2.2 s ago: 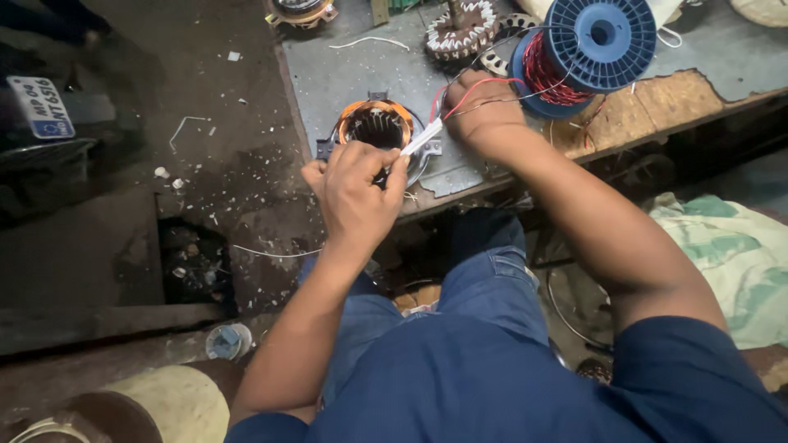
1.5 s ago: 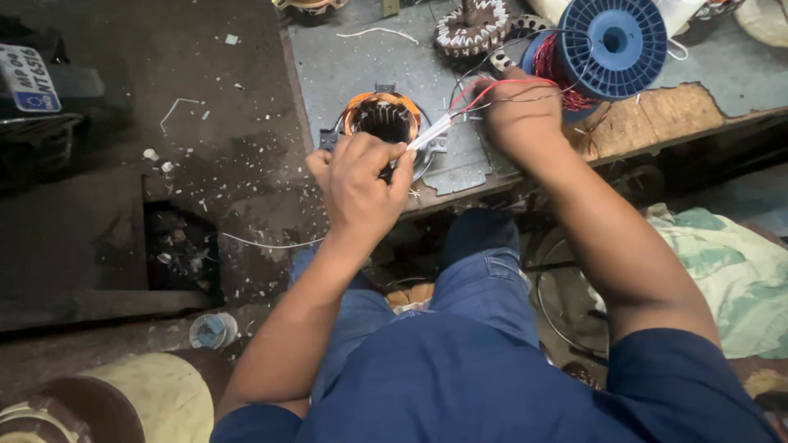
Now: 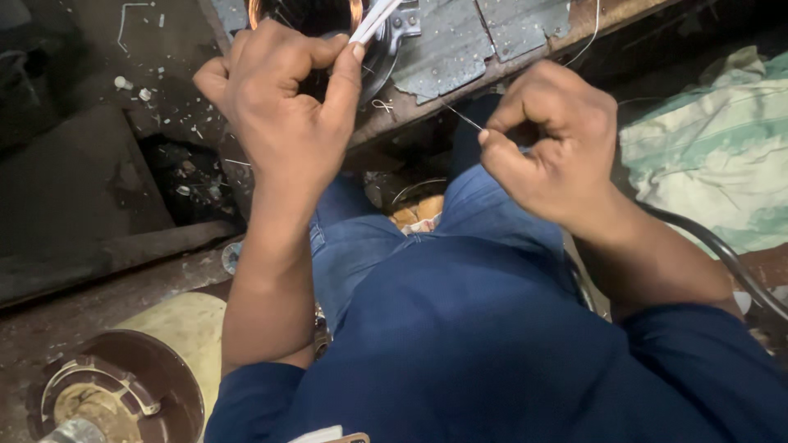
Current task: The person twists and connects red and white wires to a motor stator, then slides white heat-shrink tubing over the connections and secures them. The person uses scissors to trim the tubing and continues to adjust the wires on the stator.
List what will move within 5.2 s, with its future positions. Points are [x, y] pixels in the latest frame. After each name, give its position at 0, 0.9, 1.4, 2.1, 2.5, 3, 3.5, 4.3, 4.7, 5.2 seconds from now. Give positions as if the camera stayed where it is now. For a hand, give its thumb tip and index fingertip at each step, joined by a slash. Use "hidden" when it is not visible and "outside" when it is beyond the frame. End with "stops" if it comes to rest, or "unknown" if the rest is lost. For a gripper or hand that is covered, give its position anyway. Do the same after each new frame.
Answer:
white-sleeved bundle of lead wires: [374, 20] outside [371, 16] outside outside [372, 20] outside outside [379, 2] [367, 22]
thin metal needle: [465, 118] [403, 77] hidden hidden hidden hidden hidden hidden hidden hidden
left hand: [351, 56]/[341, 54] [359, 41]/[350, 41] [363, 40]/[357, 27] [368, 17]/[355, 32] [360, 21]/[351, 30] [343, 75]/[336, 49] [375, 28]/[358, 17] [364, 12]/outside [353, 13]/[343, 6] [317, 52]/[315, 33]
right hand: [490, 131]/[503, 135] [417, 72]/[420, 75] outside [412, 43]/[412, 11] [392, 25]/[400, 21] outside [402, 45]/[408, 32] [371, 55]/[380, 29] [374, 38]/[379, 21] [396, 12]/outside

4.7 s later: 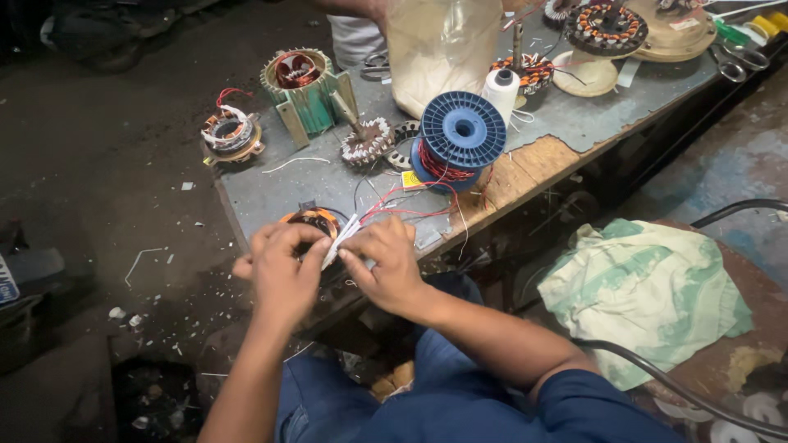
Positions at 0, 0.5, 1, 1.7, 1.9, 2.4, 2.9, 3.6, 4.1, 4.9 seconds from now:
left hand: [328, 244]/[323, 242] [309, 265]/[309, 256] [319, 272]/[320, 262] [326, 271]/[322, 263] [328, 269]/[318, 257] [327, 267]/[321, 263] [309, 268]/[314, 258] [336, 250]/[332, 237] [331, 255]/[327, 251] [333, 249]/[326, 247]
right hand: [342, 255]/[344, 247] [353, 241]/[348, 227] [358, 224]/[358, 230] [358, 216]/[359, 228] [357, 220]/[350, 225] [356, 219]/[352, 225] [357, 220]/[356, 227] [352, 265]/[357, 244] [346, 247]/[348, 240] [344, 250]/[342, 239]

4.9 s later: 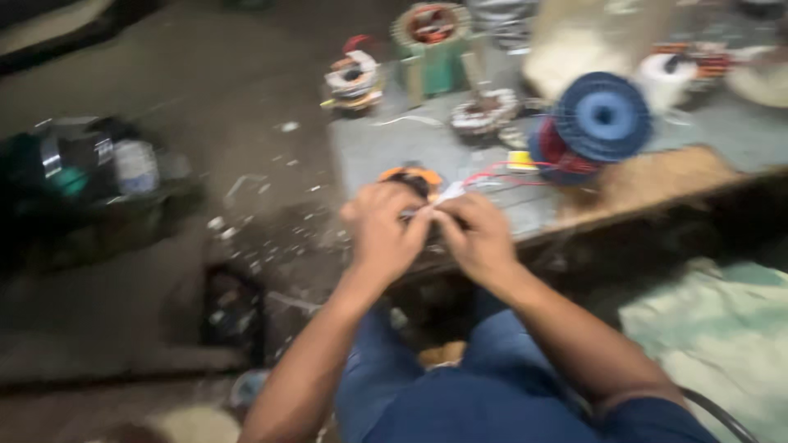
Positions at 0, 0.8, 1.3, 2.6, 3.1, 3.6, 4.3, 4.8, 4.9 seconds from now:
white-sleeved bundle of lead wires: [448, 193] [440, 199] [426, 213] [446, 201] [451, 204] [436, 202] [406, 208] [382, 217] [392, 213]
left hand: [428, 212]/[421, 209] [421, 213]/[417, 208] [422, 224]/[419, 216] [441, 217]/[440, 209] [441, 215]/[438, 209] [421, 217]/[417, 213] [391, 220]/[384, 217] [367, 226]/[362, 220] [374, 224]/[370, 216]
right hand: [437, 215]/[438, 205] [430, 227]/[438, 214] [435, 204]/[439, 199] [448, 200]/[451, 192] [450, 190]/[461, 183] [516, 215]/[528, 197] outside unknown

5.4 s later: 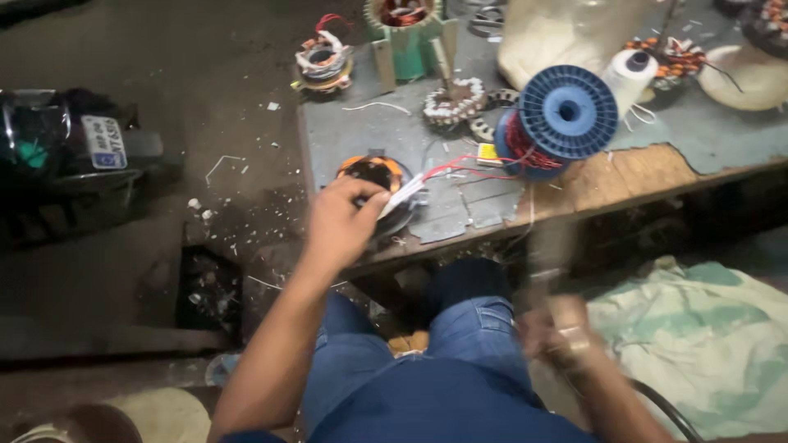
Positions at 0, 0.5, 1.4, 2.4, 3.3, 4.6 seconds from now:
large silver scissors: [550, 289] [435, 292] [526, 243] [487, 184] stops
left hand: [384, 197]/[380, 192] [385, 195]/[382, 194] [383, 341]/[383, 335] [400, 326]/[394, 314] [391, 327]/[372, 320] [409, 314]/[400, 314]
right hand: [532, 308]/[539, 317] [467, 319]/[458, 341] [527, 289]/[544, 283] [409, 338]/[404, 335] [402, 320]/[400, 320] [406, 317]/[402, 319]

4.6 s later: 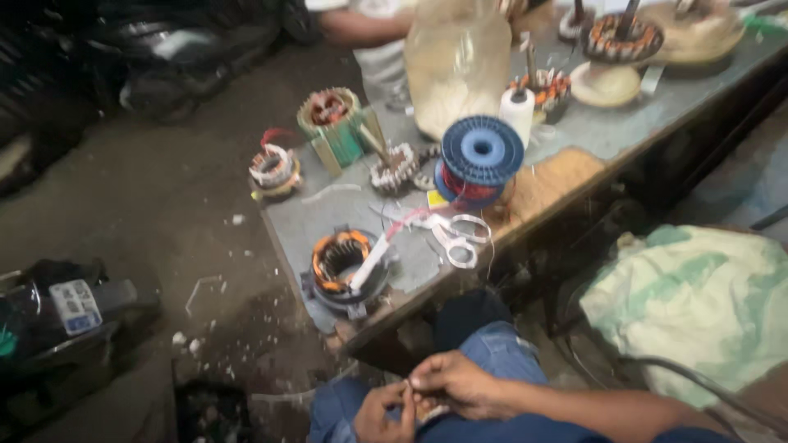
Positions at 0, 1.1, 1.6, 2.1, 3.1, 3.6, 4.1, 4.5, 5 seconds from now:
left hand: [414, 374]/[405, 378] [417, 386]/[403, 375] [414, 386]/[417, 385] [419, 392]/[410, 383] [421, 385]/[415, 376] [410, 383]/[404, 372] [422, 382]/[412, 375] [421, 390]/[411, 377] [418, 390]/[414, 378]
right hand: [412, 379]/[410, 382] [416, 400]/[417, 388] [415, 390]/[418, 379] [416, 386]/[421, 374] [413, 385]/[416, 372] [420, 395]/[394, 355] [412, 400]/[394, 358] [414, 406]/[397, 363] [420, 392]/[403, 363]

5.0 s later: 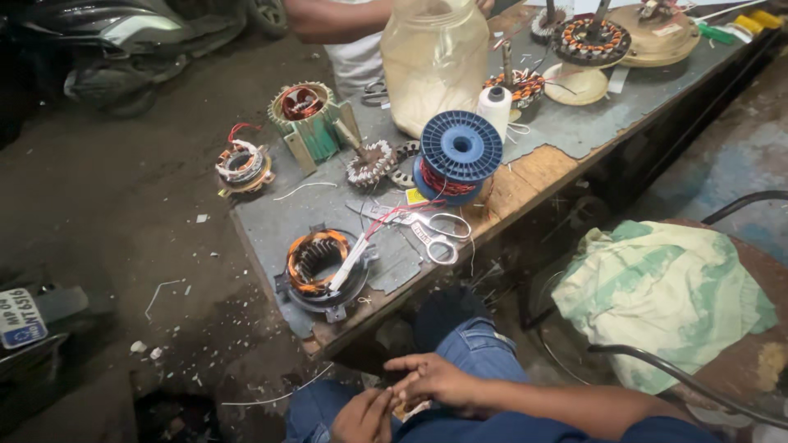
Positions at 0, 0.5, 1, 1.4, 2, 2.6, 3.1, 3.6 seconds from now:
left hand: [396, 390]/[391, 379] [383, 390]/[386, 380] [408, 396]/[395, 386] [414, 409]/[403, 368] [409, 413]/[397, 394] [407, 404]/[396, 388] stops
right hand: [398, 392]/[380, 363] [399, 386]/[383, 367] [397, 398]/[388, 375] [445, 356]/[423, 344] [423, 349]/[420, 344] [398, 180]/[384, 170] [433, 197]/[426, 195] [420, 196]/[413, 186]

